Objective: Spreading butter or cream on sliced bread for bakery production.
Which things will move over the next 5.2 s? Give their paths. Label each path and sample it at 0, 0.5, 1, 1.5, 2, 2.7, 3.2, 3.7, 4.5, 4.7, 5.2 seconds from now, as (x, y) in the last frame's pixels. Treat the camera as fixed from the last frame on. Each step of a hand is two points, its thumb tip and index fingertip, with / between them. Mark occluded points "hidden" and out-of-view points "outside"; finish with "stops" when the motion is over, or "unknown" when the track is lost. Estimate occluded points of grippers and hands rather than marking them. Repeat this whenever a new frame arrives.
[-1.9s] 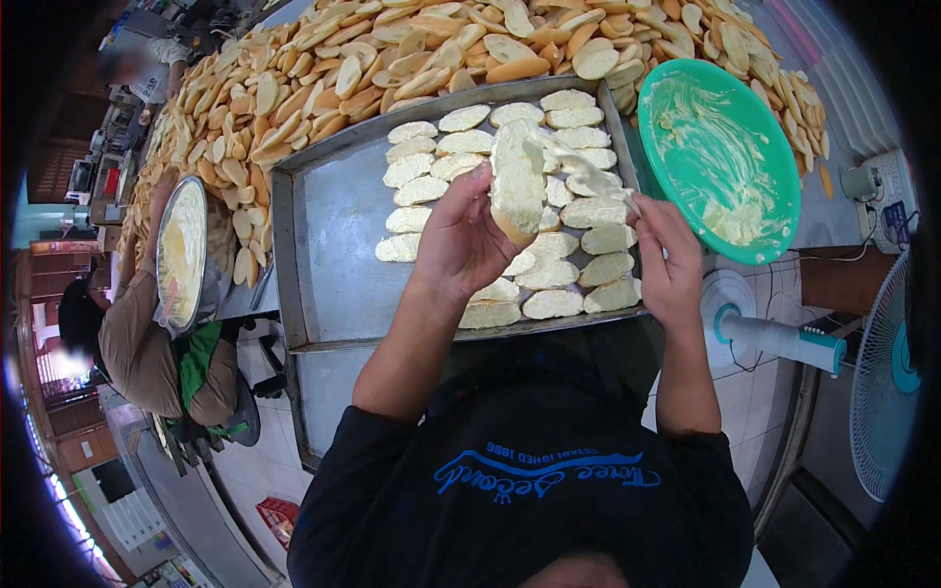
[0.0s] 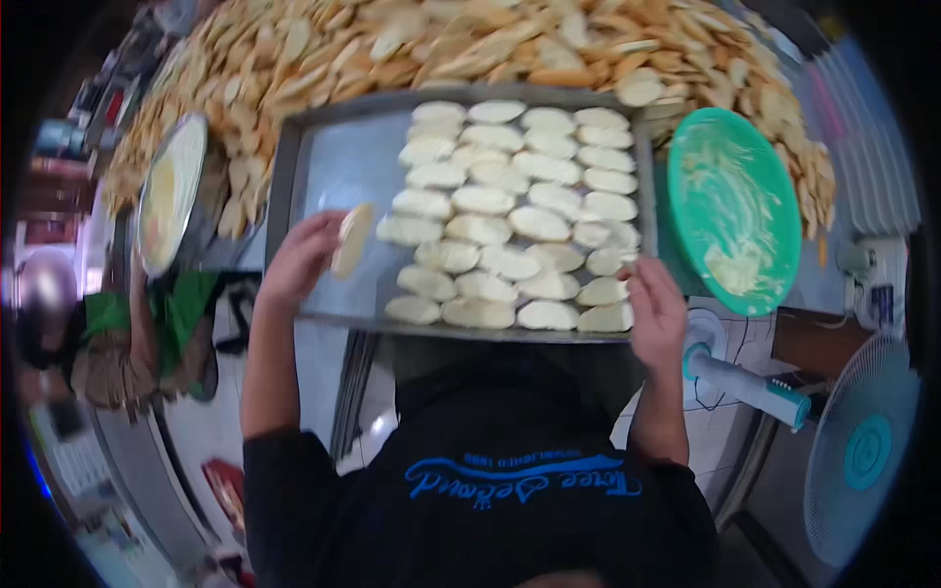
butter-coated spatula: (612, 247) (623, 209) (623, 206) (606, 233) (622, 234) (628, 236) (636, 237) (635, 225) (640, 231) (658, 213) (658, 174)
buttered oval bread slice: (351, 241) (348, 303) (353, 319) stops
left hand: (334, 239)/(352, 218) (347, 295)/(355, 292) (354, 304)/(356, 300) (345, 277)/(346, 254) (454, 117)/(448, 78) (403, 83)/(396, 62) (335, 22)/(339, 12) (319, 17)/(323, 1) (366, 40)/(361, 26) (361, 30)/(351, 18) (391, 95)/(446, 78)
right hand: (615, 279)/(608, 255) (632, 265)/(625, 244) (636, 264)/(631, 235) (631, 267)/(623, 244) (647, 275)/(641, 253) (645, 275)/(640, 255) (655, 270)/(647, 265) (652, 261)/(646, 251) (658, 266)/(650, 254) (660, 266)/(650, 247) (648, 257)/(647, 220)

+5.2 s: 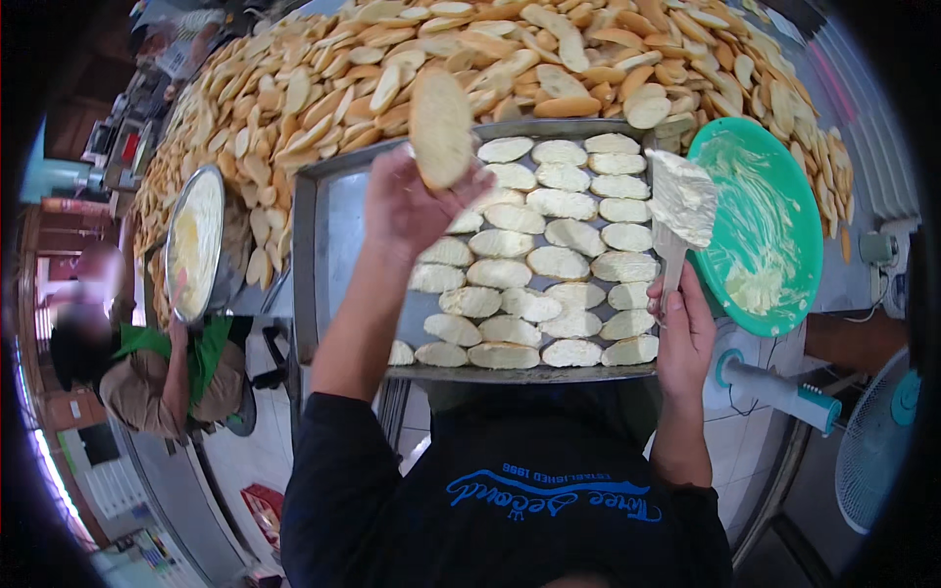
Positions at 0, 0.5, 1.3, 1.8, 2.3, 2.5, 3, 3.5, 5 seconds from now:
butter-coated spatula: (679, 210) (542, 230) (597, 264) (612, 206) (592, 242) (610, 215) (539, 270) (579, 269) (587, 262)
oval bread slice: (440, 128) (519, 266) (517, 283) (529, 318) (499, 283) (509, 280) (503, 246) (480, 245) (348, 282)
left hand: (403, 150)/(458, 124) (475, 275)/(520, 220) (497, 301)/(520, 231) (505, 348)/(533, 264) (477, 308)/(502, 240) (485, 298)/(508, 236) (490, 271)/(497, 222) (476, 273)/(473, 215) (339, 300)/(336, 259)
right hand: (668, 298)/(668, 258) (607, 288)/(588, 262) (651, 314)/(635, 291) (639, 287)/(632, 259) (636, 302)/(624, 275) (636, 284)/(632, 252) (598, 313)/(580, 287) (627, 324)/(615, 296) (631, 313)/(617, 290)

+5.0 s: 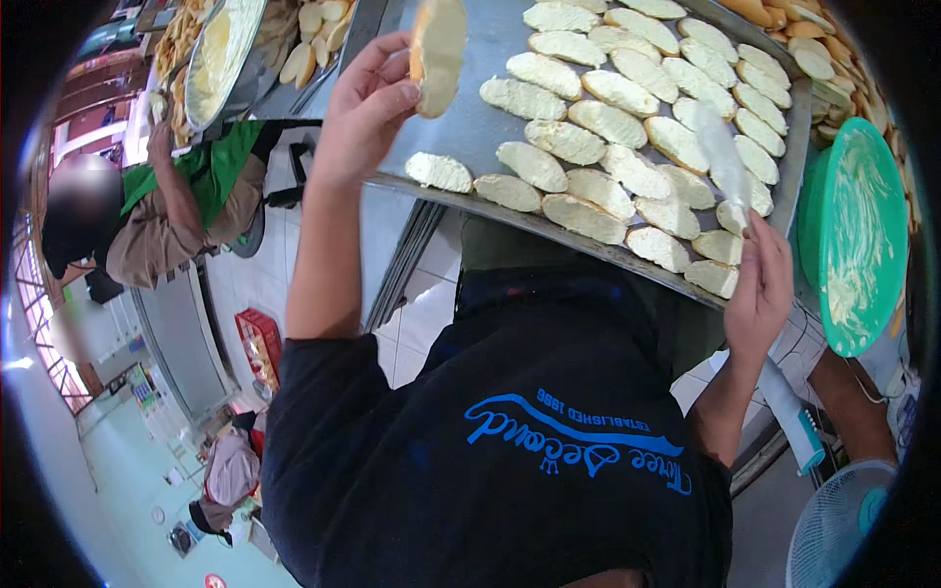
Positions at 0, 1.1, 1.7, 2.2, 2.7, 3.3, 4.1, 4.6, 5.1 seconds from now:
butter-coated spatula: (725, 165) (766, 179) (752, 180) (748, 175) (742, 170) (725, 170) (736, 170) (742, 174) (733, 169)
oval bread slice: (438, 53) (456, 125) (462, 134) (465, 144) stops
left hand: (409, 84)/(417, 37) (432, 112)/(446, 86) (435, 113)/(454, 99) (446, 130)/(470, 113) (437, 135)/(469, 110) outside outside outside outside
right hand: (748, 246)/(747, 213) (764, 265)/(772, 234) (757, 262)/(763, 231) (754, 260)/(759, 231) (752, 257)/(757, 227) (744, 253)/(746, 224) (753, 249)/(755, 219) stops

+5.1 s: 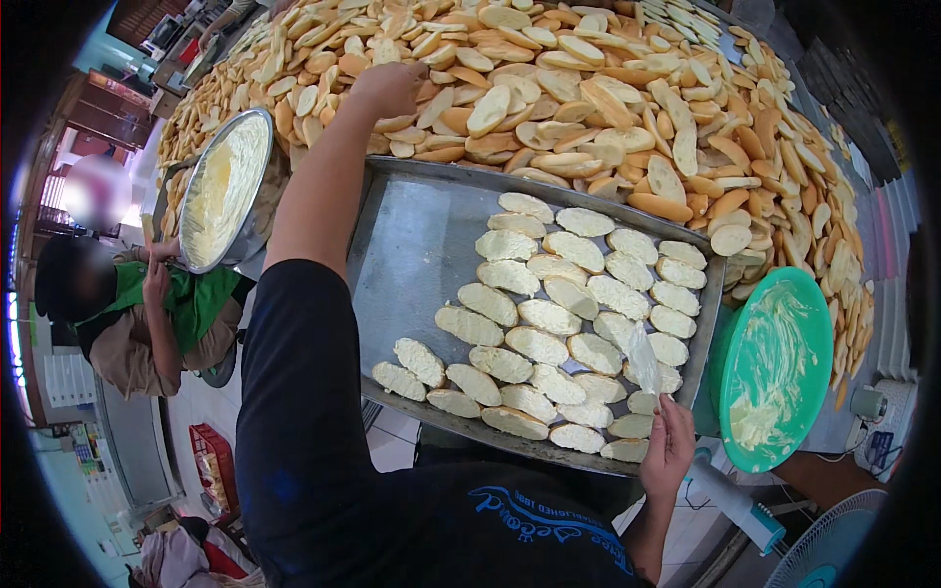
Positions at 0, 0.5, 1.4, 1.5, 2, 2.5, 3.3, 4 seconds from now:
butter-coated spatula: (644, 362) (642, 364) (660, 390) (662, 390) (756, 421) (802, 403) (764, 420) (817, 397)
oval bread slice: hidden (406, 77) (503, 17) (503, 17) hidden hidden hidden hidden
oval bread slice: hidden hidden (573, 46) (578, 47) (568, 72) (579, 74) (517, 161) (458, 243)
left hand: (410, 100)/(418, 77) (396, 65)/(408, 72) (578, 53)/(539, 39) (573, 52)/(545, 39) (582, 89)/(579, 70) (568, 78)/(576, 61) (510, 184)/(509, 122) (450, 278)/(450, 210)
right hand: (660, 420)/(662, 398) (659, 422)/(660, 401) (673, 440)/(676, 422) (674, 439)/(677, 421) (737, 472)/(750, 448) (816, 450)/(820, 440) (783, 431)/(787, 430) (826, 410)/(824, 403)

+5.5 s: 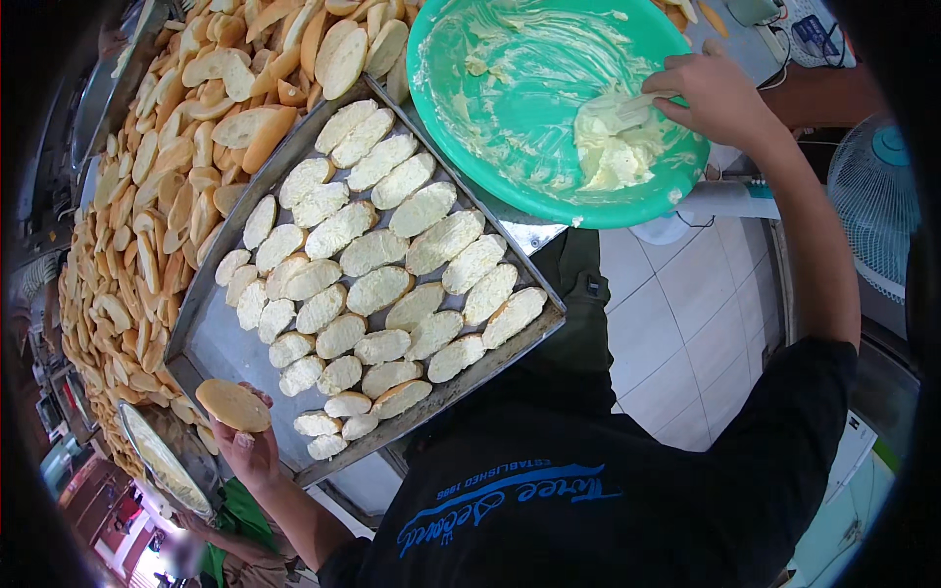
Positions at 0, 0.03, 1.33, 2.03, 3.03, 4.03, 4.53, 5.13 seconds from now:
butter-coated spatula: (617, 115) (611, 115) (540, 88) (485, 101) (420, 319) (351, 261) (368, 327) (431, 360)
oval bread slice: (232, 406) (233, 407) (263, 416) (297, 387) (340, 409) (354, 416) (332, 381) (320, 368)
left hand: (243, 439)/(219, 384) (242, 439)/(219, 384) (273, 455)/(257, 389) (291, 428)/(284, 352) (309, 455)/(315, 360) (349, 466)/(318, 375) (309, 429)/(305, 338) (301, 396)/(316, 355)
right hand: (669, 104)/(659, 93) (663, 104)/(653, 93) (595, 84)/(595, 71) (573, 101)/(563, 82) (512, 297)/(442, 321) (472, 300)/(416, 315) (456, 336)/(417, 327) (490, 342)/(459, 343)

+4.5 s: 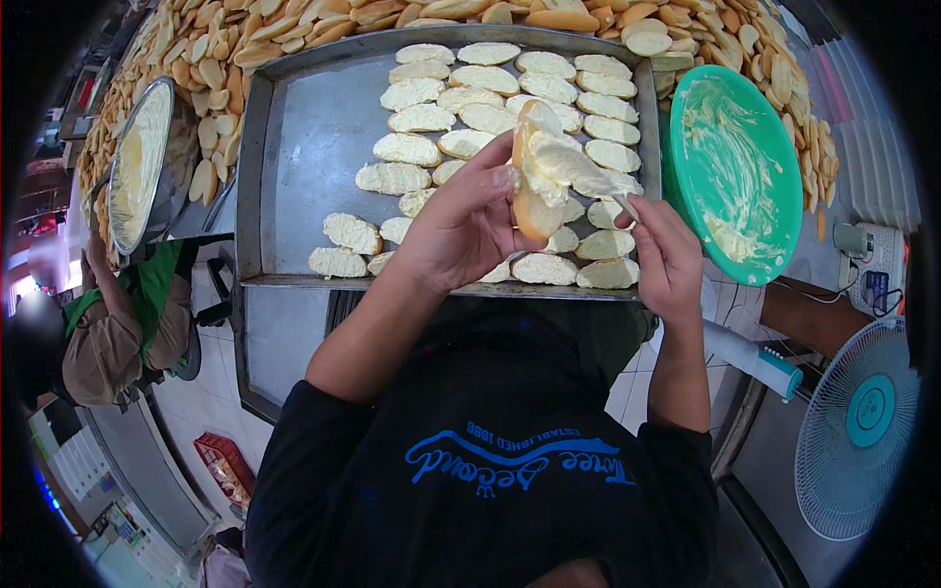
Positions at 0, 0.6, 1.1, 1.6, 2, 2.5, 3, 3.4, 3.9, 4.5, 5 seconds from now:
butter-coated spatula: (579, 171) (579, 239) (659, 193) (661, 203) (651, 198) (640, 200) (640, 197) (643, 200) (641, 203) (664, 194) (660, 184)
oval bread slice: (540, 171) (510, 161) (323, 194) (354, 199) (364, 201) (370, 205) stops
left hand: (501, 177)/(533, 130) (475, 161)/(511, 152) (304, 191)/(317, 178) (346, 189)/(346, 190) (348, 188)/(343, 179) (356, 193)/(349, 192) (360, 199)/(351, 193) (371, 206)/(362, 196) (365, 183)/(357, 165) (324, 38)/(306, 24) (304, 31)/(296, 31)
right hand: (637, 228)/(622, 199) (639, 256)/(626, 237) (667, 246)/(654, 228) (667, 256)/(656, 236) (664, 254)/(653, 232) (661, 252)/(650, 230) (661, 251)/(651, 226) (663, 251)/(653, 229) (662, 252)/(651, 233) (673, 241)/(661, 223) (671, 230)/(659, 214)

